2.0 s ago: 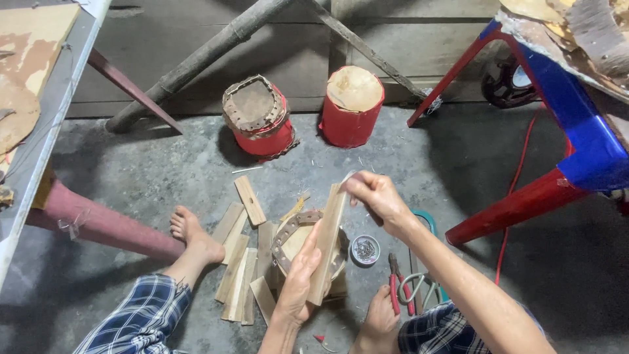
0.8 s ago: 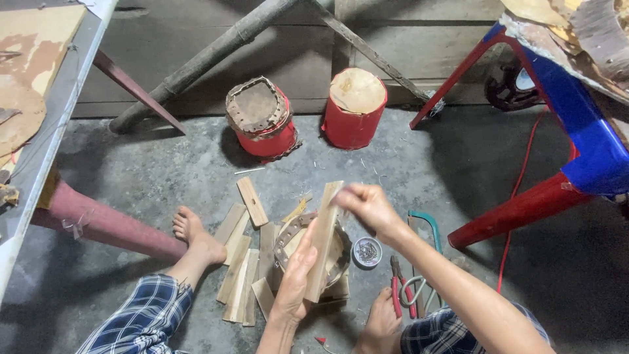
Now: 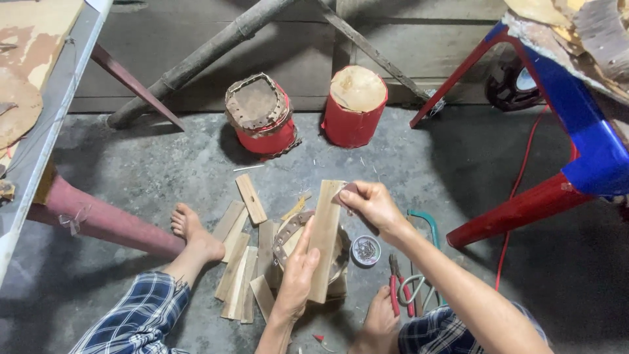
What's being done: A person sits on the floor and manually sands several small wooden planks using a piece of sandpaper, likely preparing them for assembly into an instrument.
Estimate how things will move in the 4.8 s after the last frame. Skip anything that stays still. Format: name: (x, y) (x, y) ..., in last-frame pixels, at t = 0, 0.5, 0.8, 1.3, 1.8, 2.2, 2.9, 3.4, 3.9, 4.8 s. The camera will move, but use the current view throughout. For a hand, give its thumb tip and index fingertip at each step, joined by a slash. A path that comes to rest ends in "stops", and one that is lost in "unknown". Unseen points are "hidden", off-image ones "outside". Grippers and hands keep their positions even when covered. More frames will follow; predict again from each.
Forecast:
folded maroon sandpaper: (345, 195) (353, 189) (355, 191) (358, 190) (358, 188) (349, 194) (352, 188) (341, 204) (341, 200) (344, 199)
left hand: (319, 252)/(314, 220) (323, 260)/(317, 225) (324, 261)/(317, 225) (326, 261)/(319, 223) (327, 262)/(319, 225) (325, 257)/(320, 223) (318, 254)/(331, 229) (322, 258)/(339, 242) stops
right hand: (342, 196)/(340, 202) (351, 184)/(351, 189) (351, 184)/(353, 189) (355, 185)/(355, 189) (354, 187)/(358, 191) (345, 196)/(342, 199) (349, 187)/(350, 192) (337, 205)/(335, 206) (337, 203)/(337, 208) (337, 204)/(340, 210)

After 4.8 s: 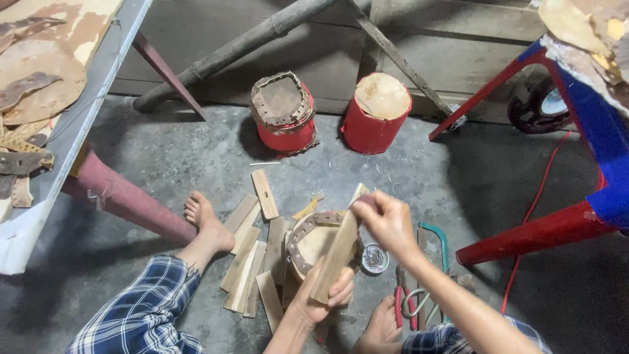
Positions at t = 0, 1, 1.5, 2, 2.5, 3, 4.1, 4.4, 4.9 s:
long light wooden plank: (339, 246) (329, 232) (330, 237) (327, 236) (325, 234) (327, 236) (333, 236) (329, 230) (330, 230)
folded maroon sandpaper: (364, 203) hidden hidden hidden hidden hidden (406, 178) (342, 234) (360, 196)
left hand: (334, 254)/(356, 247) (305, 255)/(327, 258) (321, 253)/(335, 249) (318, 251)/(332, 249) (320, 254)/(329, 255) (319, 256)/(331, 257) (325, 242)/(331, 219) (317, 230)/(322, 204) (314, 230)/(323, 207)
right hand: (357, 207)/(359, 213) (322, 247)/(323, 246) (334, 238)/(332, 231) (329, 235)/(328, 233) (310, 269)/(315, 263) (329, 240)/(329, 236) (404, 172)/(399, 177) (337, 241)/(334, 237) (355, 195)/(359, 205)

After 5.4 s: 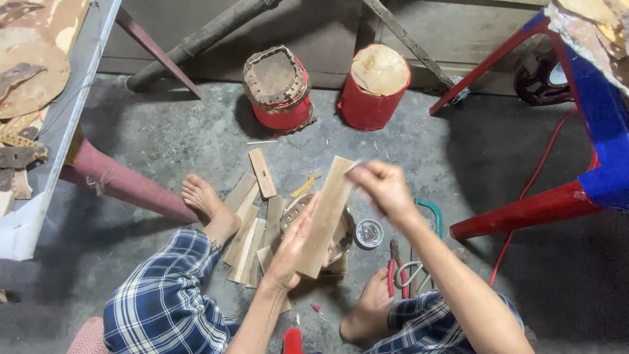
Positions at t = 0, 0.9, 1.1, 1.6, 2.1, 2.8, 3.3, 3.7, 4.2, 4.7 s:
long light wooden plank: (326, 216) (322, 219) (323, 223) (318, 233) (313, 244) (306, 227) (283, 217) (288, 223) (276, 219) (281, 222)
folded maroon sandpaper: (358, 173) (341, 209) (335, 212) (334, 214) (334, 215) (357, 189) (358, 196) (350, 202) (351, 200) (317, 215)
left hand: (305, 213)/(319, 189) (310, 222)/(317, 206) (312, 224)/(317, 212) (349, 204)/(364, 192) (318, 238)/(310, 219) (313, 244)/(300, 216) (295, 222)/(276, 207) (294, 223)/(280, 209) (276, 212)/(268, 205) (281, 210)/(275, 207)
right hand: (347, 177)/(352, 185) (332, 210)/(336, 210) (328, 219)/(336, 222) (322, 222)/(334, 227) (326, 224)/(338, 221) (349, 188)/(351, 188) (360, 196)/(353, 194) (350, 197)/(348, 197) (353, 201)/(350, 205) (319, 208)/(314, 207)

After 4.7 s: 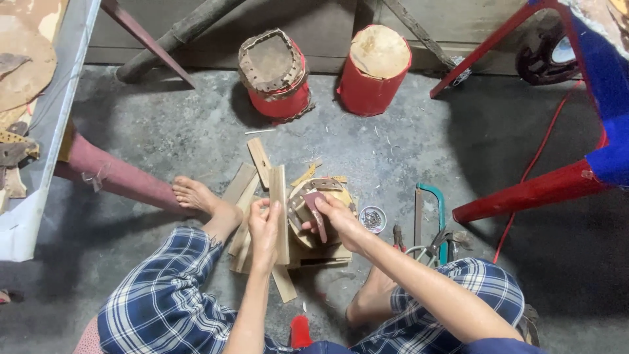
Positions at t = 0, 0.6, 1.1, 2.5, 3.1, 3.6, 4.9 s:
long light wooden plank: (279, 214) (280, 214) (307, 227) (308, 209) (308, 211) (316, 221) (319, 226)
folded maroon sandpaper: (316, 206) (329, 205) (348, 219) (322, 241) (324, 244) (333, 213) (359, 187)
left hand: (279, 202)/(272, 200) (278, 202)/(271, 200) (302, 216)/(302, 213) (300, 197)/(296, 178) (303, 200)/(297, 179) (308, 208)/(307, 186) (295, 198)/(340, 221)
right hand: (318, 198)/(312, 198) (329, 199)/(326, 200) (346, 218)/(351, 224) (318, 247)/(324, 243) (317, 258)/(325, 250) (320, 220)/(322, 214) (347, 189)/(352, 193)

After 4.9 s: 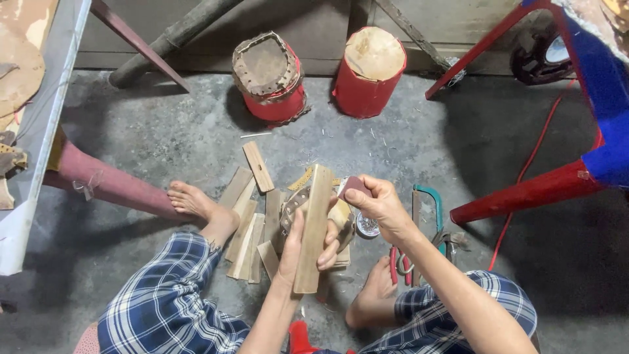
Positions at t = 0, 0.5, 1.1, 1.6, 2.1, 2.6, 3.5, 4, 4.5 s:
long light wooden plank: (313, 229) (317, 232) (320, 238) (319, 239) (319, 240) stops
folded maroon sandpaper: (353, 190) (354, 191) (348, 192) (344, 192) (344, 192) (345, 191) (340, 196) stops
left hand: (289, 201)/(334, 224) (300, 212)/(333, 212) (307, 216)/(335, 217) (305, 217)/(334, 218) (305, 218)/(334, 220) stops
right hand: (341, 192)/(346, 195) (349, 196)/(351, 197) (341, 199)/(337, 195) (338, 199)/(334, 199) (338, 198)/(332, 199) (340, 196)/(336, 198) (334, 201)/(328, 198) stops

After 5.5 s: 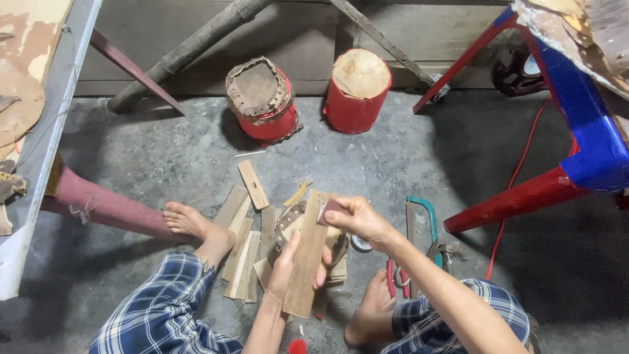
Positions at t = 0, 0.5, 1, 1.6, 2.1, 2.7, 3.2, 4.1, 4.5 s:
folded maroon sandpaper: (331, 212) (332, 211) (332, 209) (338, 203) (337, 206) (341, 205) (345, 204) (339, 209) (340, 209)
right hand: (326, 217)/(321, 216) (325, 216)/(322, 217) (327, 214)/(323, 216) (332, 209)/(339, 211) (328, 217)/(325, 195) (331, 210)/(327, 200) (333, 206)/(333, 203) (331, 214)/(328, 200) (330, 214)/(328, 202)

